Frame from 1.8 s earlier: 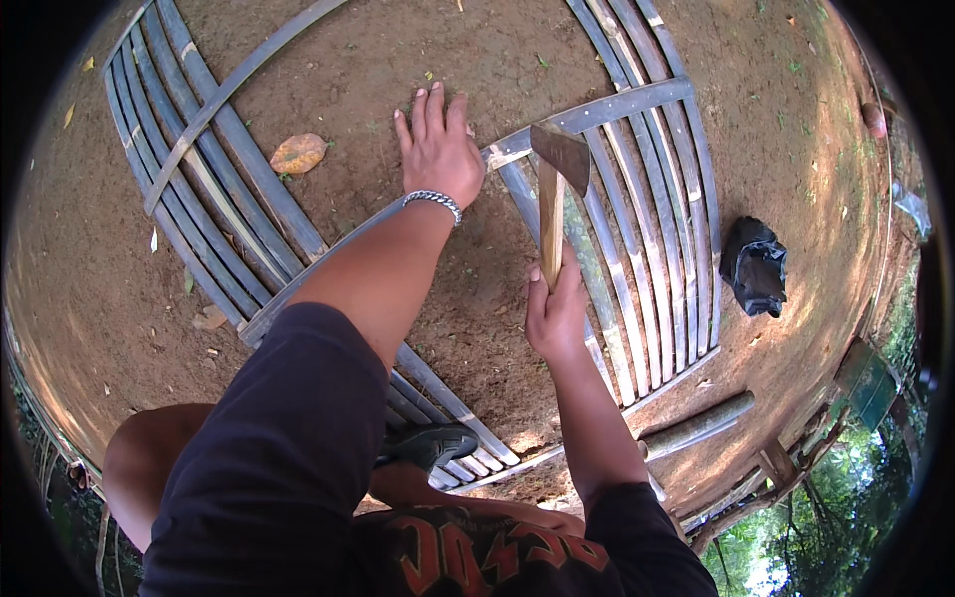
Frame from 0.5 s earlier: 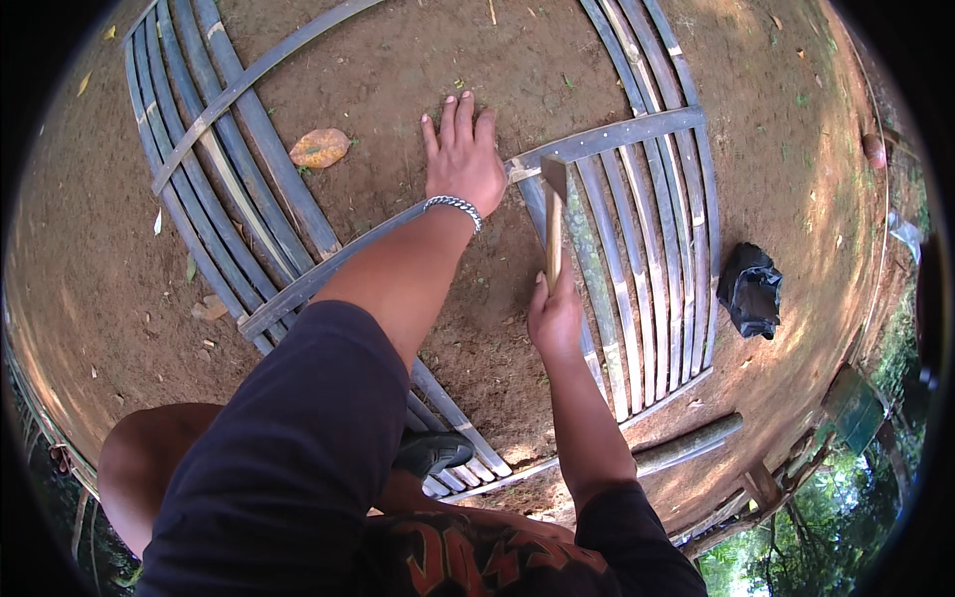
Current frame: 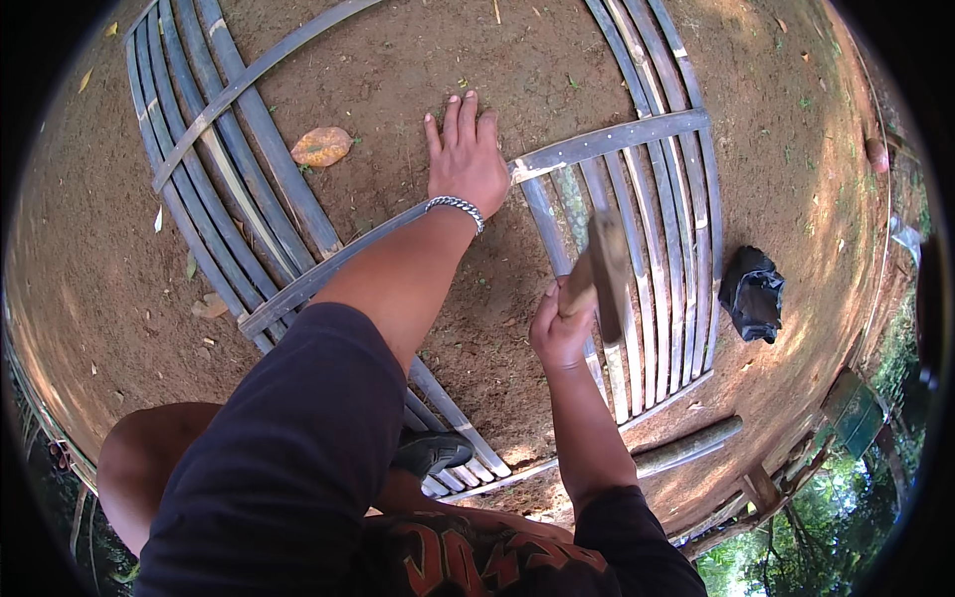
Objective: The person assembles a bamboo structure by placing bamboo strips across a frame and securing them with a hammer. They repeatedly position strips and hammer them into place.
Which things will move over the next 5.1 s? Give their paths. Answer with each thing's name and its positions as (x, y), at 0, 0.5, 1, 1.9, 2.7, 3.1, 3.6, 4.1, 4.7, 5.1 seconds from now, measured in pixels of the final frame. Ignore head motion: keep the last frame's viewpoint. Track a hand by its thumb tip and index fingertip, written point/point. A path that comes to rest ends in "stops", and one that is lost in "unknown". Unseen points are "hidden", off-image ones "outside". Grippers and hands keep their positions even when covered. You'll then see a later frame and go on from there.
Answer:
hatchet with wooden handle: (592, 272) (575, 222) (638, 358) (594, 431) (583, 442) (597, 435) (589, 444) stops
right hand: (545, 281)/(567, 250) (546, 284)/(568, 254) (598, 386)/(606, 383) (564, 416)/(560, 425) (560, 429)/(559, 433) (577, 428)/(571, 431) (569, 437)/(563, 443) stops

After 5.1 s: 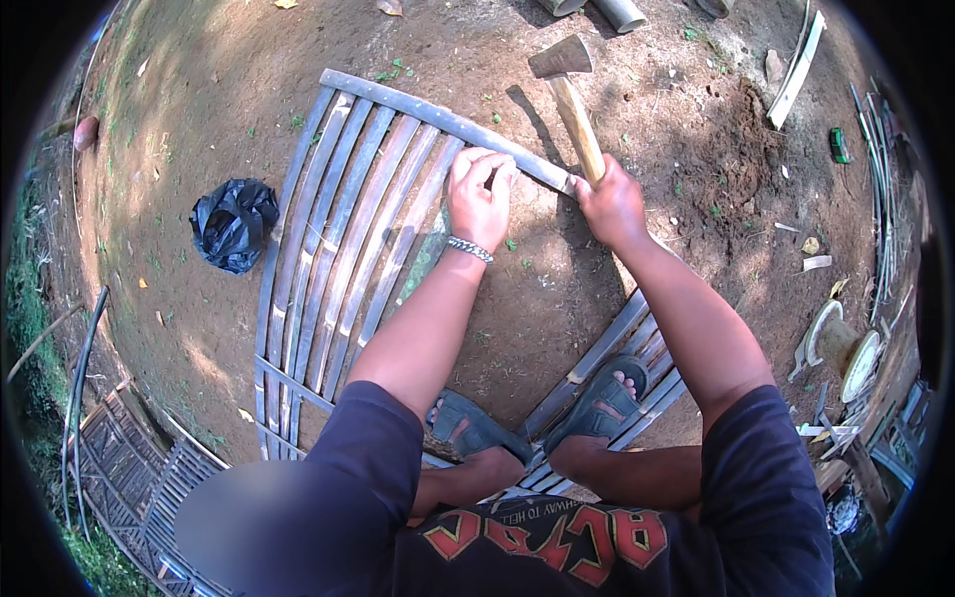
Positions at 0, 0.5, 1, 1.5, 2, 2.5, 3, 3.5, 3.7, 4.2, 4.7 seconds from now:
hatchet with wooden handle: (575, 113) (574, 118) (570, 120) (574, 127) (572, 185) (576, 191) (573, 187) (570, 191) (586, 133) (592, 119) (579, 183)
left hand: (504, 167)/(500, 159) (517, 158)/(511, 153) (519, 160)/(516, 155) (523, 160)/(518, 156) (521, 164)/(518, 160) (520, 163)/(515, 160) (522, 164)/(517, 159) (522, 164)/(517, 160) (522, 160)/(517, 159) (486, 118)/(472, 99) (489, 95)/(474, 66)
right hand: (575, 178)/(595, 167) (575, 181)/(593, 167) (575, 186)/(593, 173) (578, 196)/(595, 184) (600, 242)/(602, 208) (597, 246)/(599, 209) (601, 245)/(600, 208) (598, 244)/(599, 208) (585, 200)/(595, 172) (574, 167)/(580, 154) (584, 243)/(595, 209)

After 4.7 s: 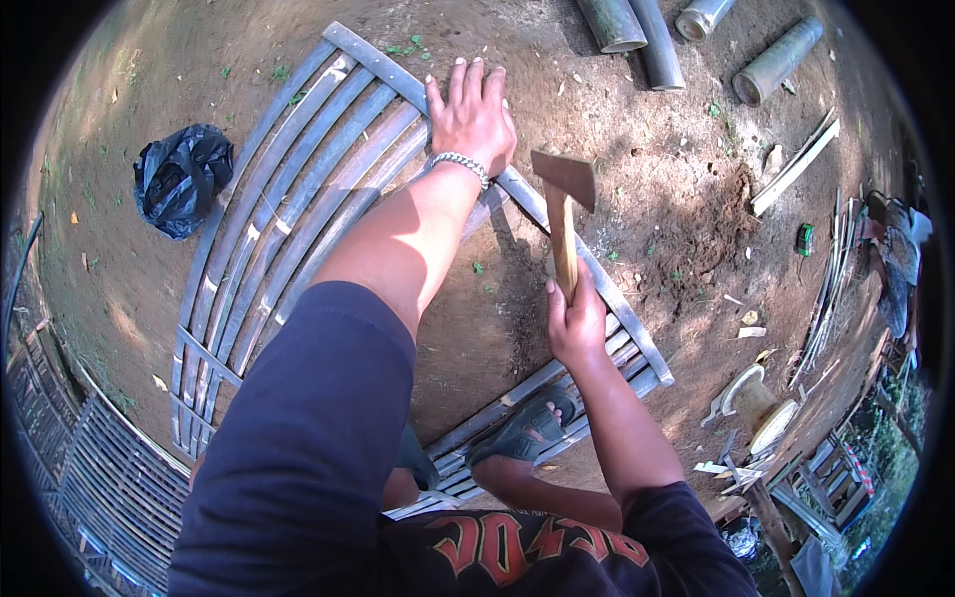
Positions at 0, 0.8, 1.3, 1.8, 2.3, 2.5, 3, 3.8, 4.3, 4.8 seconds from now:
hatchet with wooden handle: (561, 221) (564, 238) (596, 248) (538, 234) (591, 250) (562, 235) (679, 354) (523, 311) (410, 290) (420, 275)
left hand: (498, 104)/(493, 68) (496, 104)/(496, 67) (497, 100)/(494, 63) (494, 104)/(491, 65) (495, 102)/(491, 62) (493, 102)/(488, 63) (460, 138)/(447, 85) (455, 405)/(467, 328) (472, 438)/(443, 425) (464, 424)/(434, 414)
right hand: (551, 281)/(570, 250) (550, 294)/(573, 260) (551, 298)/(579, 269) (536, 289)/(553, 258) (547, 293)/(568, 265) (554, 297)/(571, 268) (679, 398)/(691, 373) (584, 341)/(579, 299) (453, 319)/(448, 286) (458, 311)/(462, 283)

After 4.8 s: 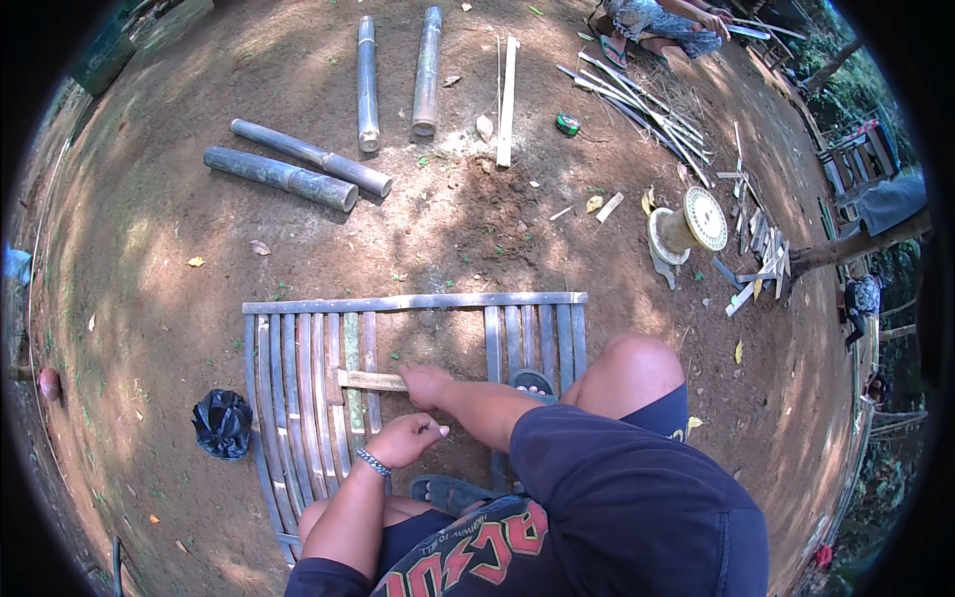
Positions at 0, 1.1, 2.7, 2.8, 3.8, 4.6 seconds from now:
hatchet with wooden handle: (367, 382) (324, 388) stops
flat bamboo strip: (507, 101) (507, 101) (514, 104) (511, 104) (464, 129) (483, 434)
left hand: (445, 431)/(432, 444) (490, 402)/(480, 416) (570, 413)/(547, 414) (569, 412)/(546, 413) (528, 291)/(500, 276) (513, 377)/(511, 373)
right hand: (416, 391)/(406, 377) (546, 280)/(541, 252) (500, 166)/(498, 158) (501, 166)/(498, 157) (545, 244)/(522, 231) (552, 332)/(515, 329)

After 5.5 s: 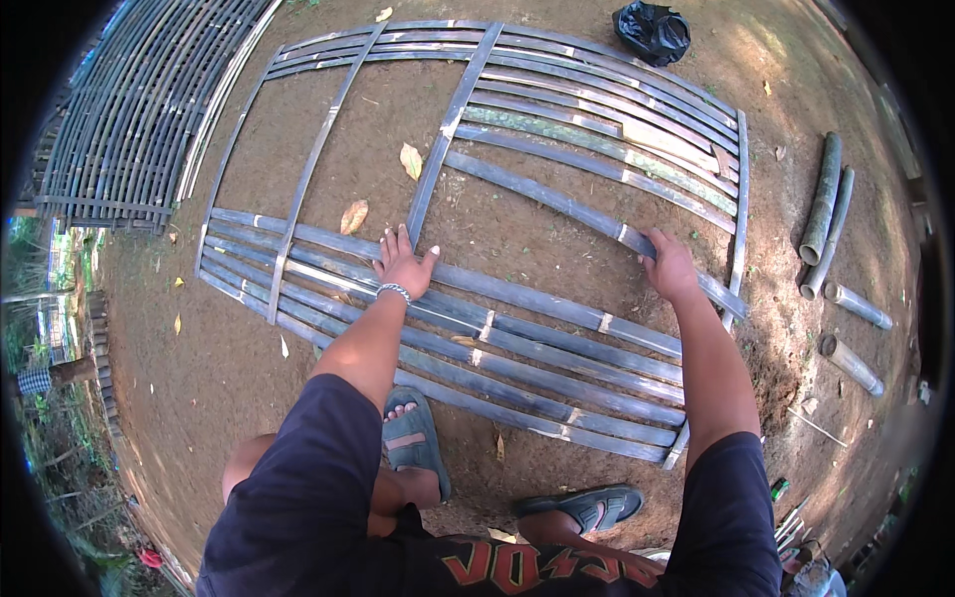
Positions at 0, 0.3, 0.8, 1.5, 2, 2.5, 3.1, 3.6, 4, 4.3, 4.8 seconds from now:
flat bamboo strip: (597, 219) (604, 200) (595, 200) (595, 198) (597, 202) (602, 202) (599, 201) (599, 201) (601, 200) (609, 194) (609, 193)
right hand: (645, 259)/(645, 234) (638, 227)/(641, 202) (624, 221)/(626, 197) (625, 221)/(626, 199) (635, 227)/(632, 203) (714, 258)/(710, 235) (725, 258)/(737, 264) stops

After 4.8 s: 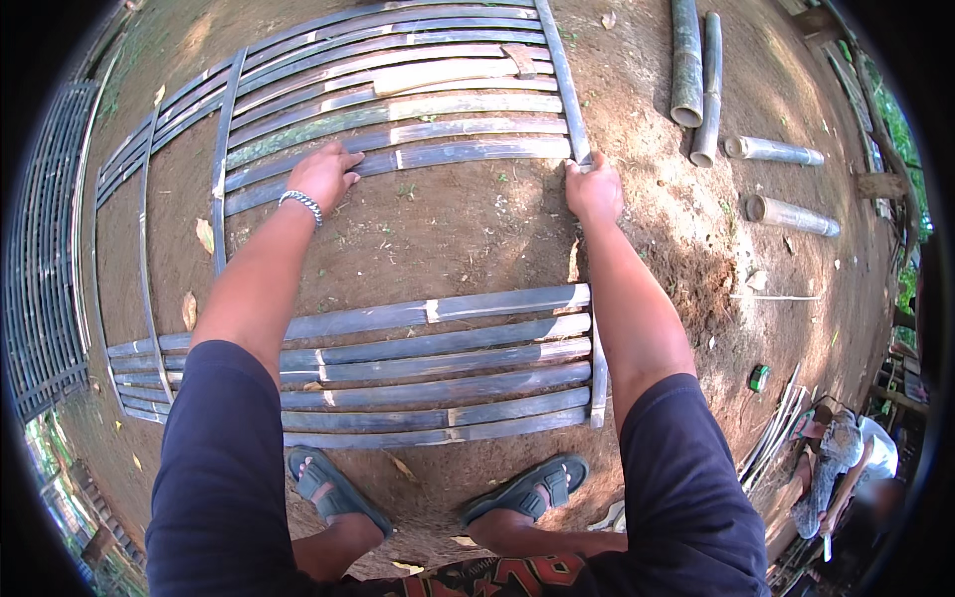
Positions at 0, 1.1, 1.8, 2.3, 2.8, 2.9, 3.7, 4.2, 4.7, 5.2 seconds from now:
flat bamboo strip: (398, 158) (389, 160) (392, 162) (367, 168) stops
left hand: (352, 177)/(356, 157) (319, 201)/(304, 171) (320, 207)/(306, 173) (248, 250)/(254, 248) (161, 243)/(169, 248) (175, 250)/(180, 258) (272, 272)/(237, 261) (266, 278)/(235, 270) (229, 241)/(220, 245) (235, 237)/(229, 240)
right hand: (569, 165)/(591, 159) (565, 163)/(564, 137) (563, 165)/(565, 138) (617, 329)/(616, 275) (788, 401)/(816, 344) (743, 417)/(772, 353) (309, 78)/(314, 68) (383, 96)/(383, 85) (595, 200)/(610, 206) (596, 181)/(605, 190)

